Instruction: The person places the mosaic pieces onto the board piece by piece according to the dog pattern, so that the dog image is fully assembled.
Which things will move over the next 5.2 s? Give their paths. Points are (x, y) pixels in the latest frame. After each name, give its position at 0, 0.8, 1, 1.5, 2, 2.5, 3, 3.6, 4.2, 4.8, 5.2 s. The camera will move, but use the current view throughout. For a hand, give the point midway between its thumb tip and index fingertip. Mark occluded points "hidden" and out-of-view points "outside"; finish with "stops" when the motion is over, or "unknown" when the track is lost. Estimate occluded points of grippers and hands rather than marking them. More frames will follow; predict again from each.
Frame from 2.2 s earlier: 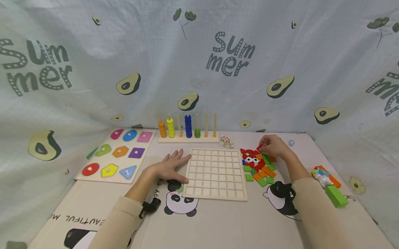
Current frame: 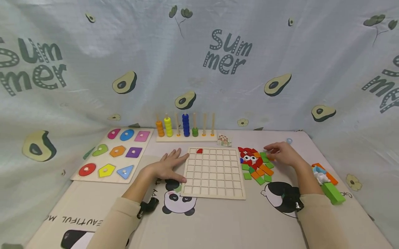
orange square mosaic piece: (271, 158) (268, 149) (257, 144) (215, 145) (207, 150) stops
red quarter-round mosaic piece: (247, 150) (247, 150) (247, 150) (247, 150) (247, 150) (247, 150) (247, 150) (247, 150) (247, 149) (242, 140) (219, 141)
right hand: (262, 152) (264, 147) (255, 143) (213, 146) (205, 151) (203, 152) (203, 152) (232, 137) (243, 149) (238, 139) (216, 139)

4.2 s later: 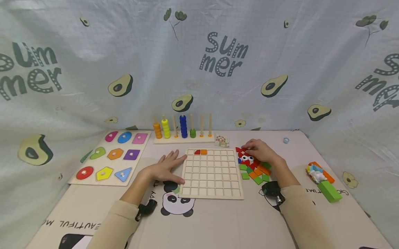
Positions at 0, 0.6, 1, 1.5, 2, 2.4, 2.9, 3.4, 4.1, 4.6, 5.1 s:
red quarter-round mosaic piece: (244, 149) (239, 141) (217, 142) (210, 151) stops
red quarter-round mosaic piece: (238, 149) (238, 149) (238, 149) (238, 149) (238, 149) (238, 149) (238, 149) (236, 143) (191, 154) (190, 157) (190, 157)
right hand: (241, 150) (235, 140) (213, 140) (207, 150) (206, 152) (222, 140) (234, 148) (231, 143) (189, 152) (188, 156) (191, 152)

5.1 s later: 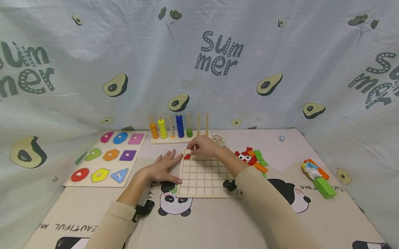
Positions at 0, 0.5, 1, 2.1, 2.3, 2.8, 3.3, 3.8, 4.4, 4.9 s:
white eye mosaic piece: (242, 157) (242, 157) (242, 157) (233, 147) (216, 146) (193, 156) stops
right hand: (188, 151) (231, 146) (243, 157) (229, 147) (211, 145) (190, 156) (190, 156) (198, 151) (241, 145) (235, 161)

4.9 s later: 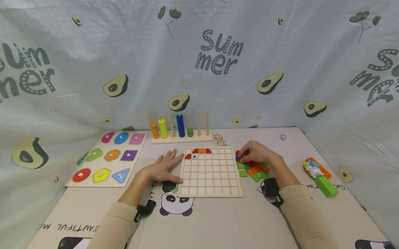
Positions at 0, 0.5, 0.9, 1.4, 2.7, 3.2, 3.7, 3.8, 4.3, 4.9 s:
red triangle mosaic piece: (241, 160) (240, 158) (222, 147) (201, 156) stops
white eye mosaic piece: (243, 156) (243, 156) (243, 156) (243, 156) (243, 156) (243, 156) (243, 155) (243, 156) (225, 143) (209, 155)
right hand: (236, 160) (236, 158) (221, 147) (199, 156) (226, 142) (241, 154) (240, 156) (240, 155) (222, 142) (205, 154)

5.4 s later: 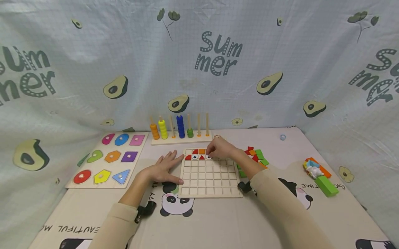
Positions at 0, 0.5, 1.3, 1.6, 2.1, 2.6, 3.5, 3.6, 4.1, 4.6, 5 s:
red quarter-round mosaic piece: (251, 149) (250, 149) (250, 148) (249, 146) (226, 142) (215, 156) stops
right hand: (205, 156) (213, 148) (246, 148) (245, 146) (222, 141) (211, 154) (214, 153) (218, 150) (248, 144) (255, 151) (255, 148)

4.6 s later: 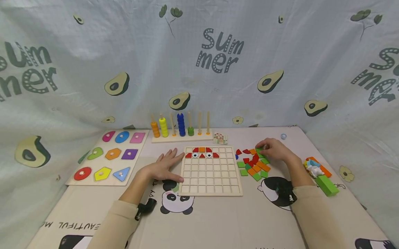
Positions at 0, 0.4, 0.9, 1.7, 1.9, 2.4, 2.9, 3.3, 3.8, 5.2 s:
green square mosaic piece: (259, 151) (260, 151) (216, 144) (188, 160) stops
red mosaic piece: (239, 152) (239, 152) (239, 152) (239, 152) (239, 152) (239, 152) (239, 152) (239, 152) (239, 152) (195, 161)
right hand: (255, 150) (255, 147) (215, 145) (186, 161) (185, 161) (185, 162) (209, 147) (235, 145) (235, 152) (193, 162)

